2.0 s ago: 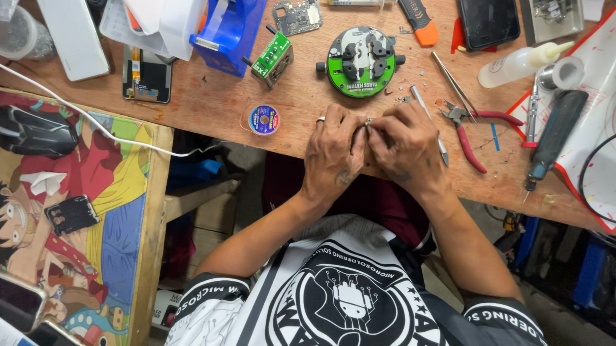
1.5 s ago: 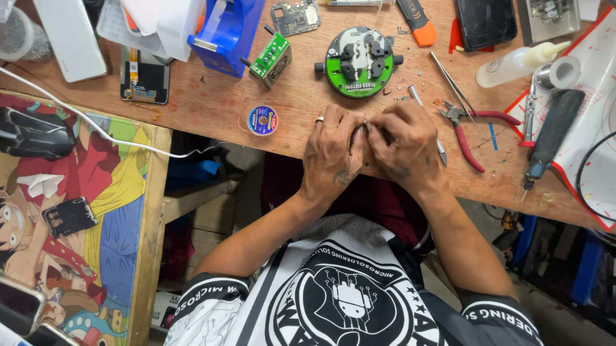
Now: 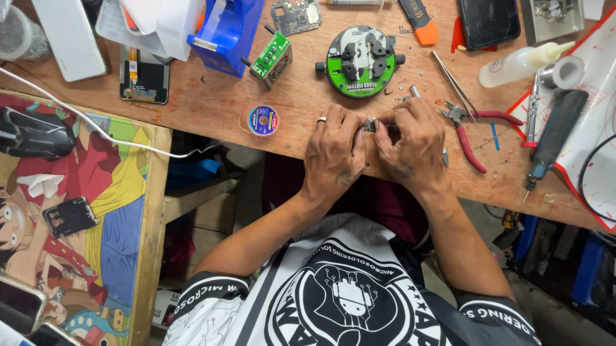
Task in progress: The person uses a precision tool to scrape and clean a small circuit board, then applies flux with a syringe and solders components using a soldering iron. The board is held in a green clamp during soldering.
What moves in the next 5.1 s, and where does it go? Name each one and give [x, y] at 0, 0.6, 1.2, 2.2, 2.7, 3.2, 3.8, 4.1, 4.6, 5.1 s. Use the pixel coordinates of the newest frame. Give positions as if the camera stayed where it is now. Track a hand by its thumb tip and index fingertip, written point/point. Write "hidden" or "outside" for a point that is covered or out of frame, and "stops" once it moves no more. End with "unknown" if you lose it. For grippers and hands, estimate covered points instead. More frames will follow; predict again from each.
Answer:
silver precision craft knife: [429, 123] [429, 123] [423, 109] [431, 160] [388, 179] [388, 177] [383, 179] stops
right hand: [378, 124]/[385, 121] [373, 132]/[379, 129] [431, 115]/[438, 116] [421, 151]/[437, 151] [380, 179]/[385, 174] [379, 176]/[379, 169] [375, 181]/[372, 173] [375, 181]/[373, 171] [372, 180]/[371, 173] [371, 179]/[371, 172]

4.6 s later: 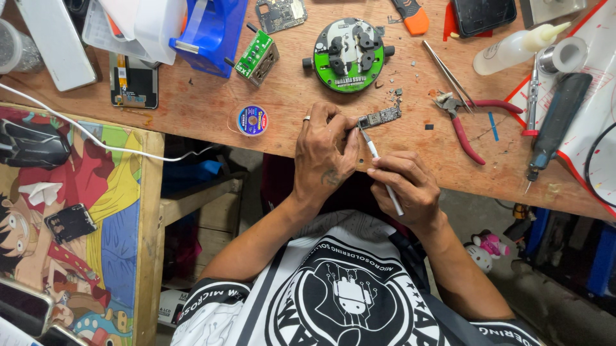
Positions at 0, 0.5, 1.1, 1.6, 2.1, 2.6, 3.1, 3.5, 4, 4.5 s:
silver precision craft knife: [383, 174] [382, 174] [381, 174] [381, 173] [379, 170] [377, 166] [373, 165] stops
right hand: [374, 176]/[372, 169] [372, 176]/[371, 169] [372, 176]/[370, 170] [373, 174]/[371, 168] [373, 172]/[372, 167] [368, 170]/[367, 163] [362, 168]/[365, 164] [361, 167]/[363, 168] stops

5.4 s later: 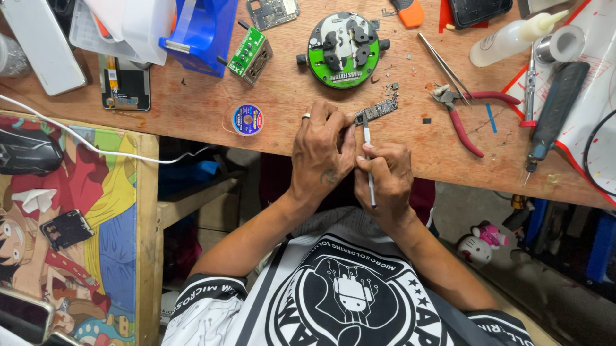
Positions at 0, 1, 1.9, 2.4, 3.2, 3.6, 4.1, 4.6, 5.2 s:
silver precision craft knife: [369, 161] [371, 164] [373, 160] [374, 162] [411, 145] [407, 115] [419, 79] stops
small whitish cotton wad: [439, 91] [439, 91] [439, 91] [439, 91] [439, 91] [439, 91] [439, 87] [432, 83] [400, 90]
left hand: [354, 130]/[347, 123] [354, 129]/[347, 122] [352, 125]/[348, 115] [354, 127]/[348, 117] [354, 120]/[354, 110] [357, 122]/[353, 104] [356, 120]/[354, 107] stops
right hand: [358, 159]/[363, 163] [360, 161]/[365, 165] [363, 153]/[369, 159] [362, 155]/[368, 162] [402, 138]/[408, 133] [410, 128]/[397, 103] [447, 97]/[452, 83] [446, 81]/[456, 87] [411, 89]/[419, 85]

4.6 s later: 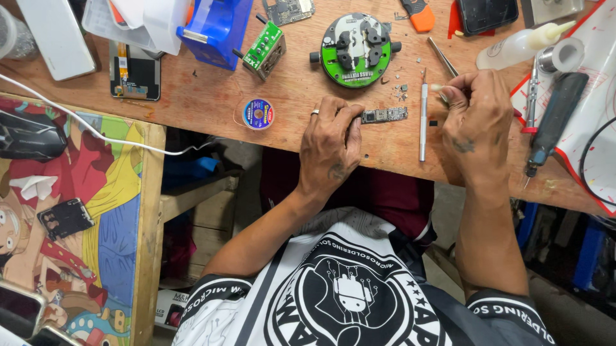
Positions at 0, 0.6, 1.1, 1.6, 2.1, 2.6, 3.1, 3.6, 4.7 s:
small narrow circuit board: [383, 115] [385, 117] [368, 117] [371, 114] [369, 116] [383, 116] [372, 118] [382, 115] [377, 111]
small whitish cotton wad: [436, 87] [406, 93] [366, 117] [365, 117] [370, 109] [406, 102] [378, 115] [402, 98] [412, 115]
right hand: [447, 87]/[457, 93] [414, 94]/[422, 90] [375, 125]/[375, 118] [373, 125]/[373, 117] [376, 114]/[378, 108] [410, 104]/[416, 104] [388, 116]/[390, 111] [404, 99]/[411, 99] [413, 116]/[418, 115]

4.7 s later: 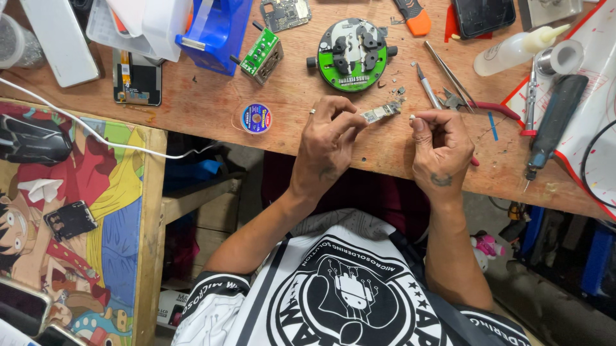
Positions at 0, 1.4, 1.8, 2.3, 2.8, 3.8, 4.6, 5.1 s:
small narrow circuit board: [378, 113] [375, 125] [375, 127] [380, 123] [382, 126] [372, 130] stops
small whitish cotton wad: [413, 117] [383, 117] [381, 118] [392, 109] [409, 108] [378, 125] [377, 122] [379, 127]
left hand: [363, 128]/[363, 121] [366, 138]/[360, 132] [366, 138]/[361, 134] [368, 138]/[363, 132] [363, 139]/[363, 125] [366, 140]/[359, 131] stops
right hand: [414, 119]/[420, 117] [386, 121]/[388, 118] [385, 123]/[387, 118] [397, 112]/[401, 112] [418, 116]/[415, 110] [384, 132]/[385, 125] [382, 122]/[391, 123] [384, 128]/[392, 129]

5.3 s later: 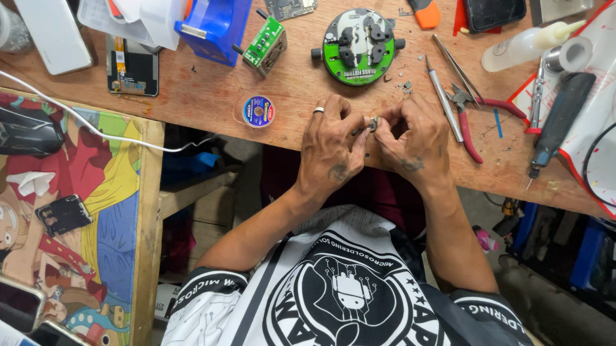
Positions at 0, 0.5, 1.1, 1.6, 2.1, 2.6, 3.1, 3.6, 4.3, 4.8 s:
small narrow circuit board: [372, 124] [370, 121] [370, 120] [374, 120] [373, 118] [378, 118] [372, 123] [377, 120] [375, 129] [369, 141]
small whitish cotton wad: [375, 119] [374, 116] [374, 114] [378, 115] [379, 113] [399, 110] [381, 116] [410, 107] [391, 114] [388, 115]
left hand: [368, 134]/[363, 127] [365, 130]/[360, 123] [366, 130]/[360, 125] [368, 129]/[364, 123] [366, 127]/[361, 120] [362, 131]/[360, 120] [363, 134]/[360, 121] [362, 133]/[361, 115] [359, 137]/[359, 124] [351, 128]/[354, 119]
right hand: [383, 122]/[391, 122] [380, 116]/[387, 117] [378, 116]/[389, 115] [382, 119]/[391, 116] [383, 119]/[390, 116] [401, 115]/[406, 114] [385, 118]/[393, 121] [409, 108]/[413, 110] [395, 117]/[398, 108] [389, 136]/[395, 117]

